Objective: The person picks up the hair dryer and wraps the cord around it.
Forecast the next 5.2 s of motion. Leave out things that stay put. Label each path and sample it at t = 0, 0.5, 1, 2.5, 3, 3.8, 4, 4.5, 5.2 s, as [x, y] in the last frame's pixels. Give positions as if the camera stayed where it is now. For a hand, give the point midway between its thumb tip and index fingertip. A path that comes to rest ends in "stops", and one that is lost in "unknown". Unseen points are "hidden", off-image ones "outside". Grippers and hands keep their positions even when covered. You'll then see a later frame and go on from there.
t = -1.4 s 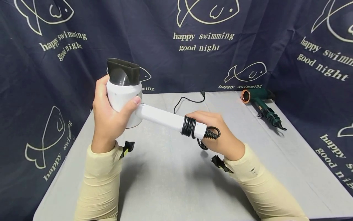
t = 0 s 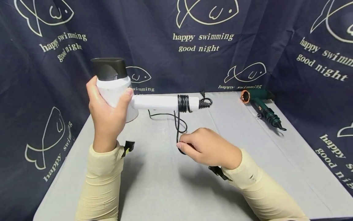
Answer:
white hair dryer with black nozzle: [129, 101] [130, 102] [136, 103] [144, 114] [136, 108] [132, 103] [130, 102] [131, 102] [146, 108]
left hand: [121, 82] [120, 82] [132, 86] [139, 91] [128, 87] [124, 83] [122, 83] [124, 83] [143, 91]
right hand: [187, 149] [186, 162] [194, 143] [207, 111] [196, 124] [181, 132] [179, 135] [182, 138] [191, 131]

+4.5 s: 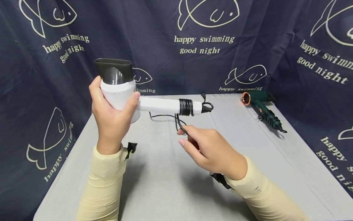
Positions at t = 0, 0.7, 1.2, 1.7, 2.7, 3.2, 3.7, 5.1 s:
white hair dryer with black nozzle: [132, 103] [147, 109] [147, 115] [146, 115] [136, 109] [131, 104] [136, 104] [146, 117]
left hand: [125, 84] [144, 92] [145, 97] [142, 95] [129, 87] [123, 84] [131, 87] [142, 96]
right hand: [183, 139] [192, 132] [193, 129] [194, 129] [187, 134] [178, 136] [183, 135] [191, 126]

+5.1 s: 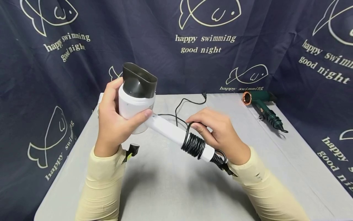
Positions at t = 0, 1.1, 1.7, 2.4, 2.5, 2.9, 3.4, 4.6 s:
white hair dryer with black nozzle: [147, 116] [139, 109] [142, 106] [147, 111] [147, 111] [151, 107] [204, 97] [230, 104]
all-white hair dryer: [101, 101] [101, 101] [101, 101] [101, 101] [101, 101] [101, 101] [101, 101] [112, 105]
left hand: [143, 95] [135, 86] [140, 87] [148, 93] [149, 94] [143, 90] [127, 100] [111, 108]
right hand: [193, 125] [184, 137] [188, 131] [183, 125] [182, 127] [186, 123] [222, 112] [239, 114]

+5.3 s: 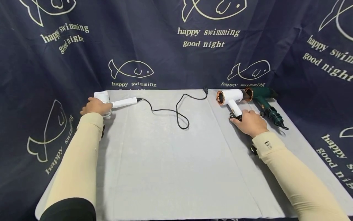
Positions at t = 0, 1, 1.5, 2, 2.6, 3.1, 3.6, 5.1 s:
white hair dryer with black nozzle: [231, 99] [239, 98] stops
all-white hair dryer: [112, 104] [125, 103] [143, 95] [151, 91] [159, 91] [157, 95] [154, 102] [144, 94]
left hand: [103, 102] [125, 107] [143, 99] [151, 90] [157, 87] [152, 89] [150, 96] [142, 85]
right hand: [241, 118] [226, 112] [208, 97] [212, 86] [200, 101] [195, 117] [197, 119] [189, 120]

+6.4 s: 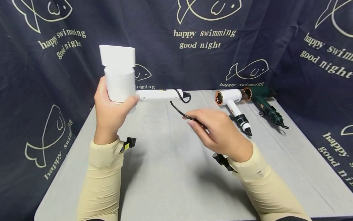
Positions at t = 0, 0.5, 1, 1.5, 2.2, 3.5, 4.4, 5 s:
all-white hair dryer: [130, 92] [141, 103] [143, 107] [139, 107] [132, 95] [148, 105] [147, 112] [138, 104]
left hand: [131, 85] [141, 96] [144, 102] [140, 100] [136, 87] [149, 97] [148, 104] [140, 96]
right hand: [190, 121] [200, 107] [200, 105] [193, 112] [188, 129] [204, 116] [199, 112] [193, 124]

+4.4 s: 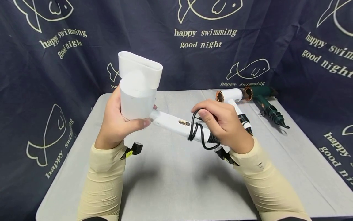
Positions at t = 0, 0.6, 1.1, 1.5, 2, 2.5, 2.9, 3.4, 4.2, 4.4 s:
all-white hair dryer: [147, 111] [139, 103] [132, 94] [129, 91] [137, 94] [146, 104] [149, 111] [145, 113] [139, 100] [131, 93]
left hand: [148, 104] [141, 95] [135, 87] [131, 83] [137, 86] [147, 96] [149, 104] [146, 106] [140, 91] [135, 86]
right hand: [200, 112] [193, 123] [185, 123] [184, 127] [190, 124] [197, 118] [198, 117] [194, 119] [183, 121] [180, 121]

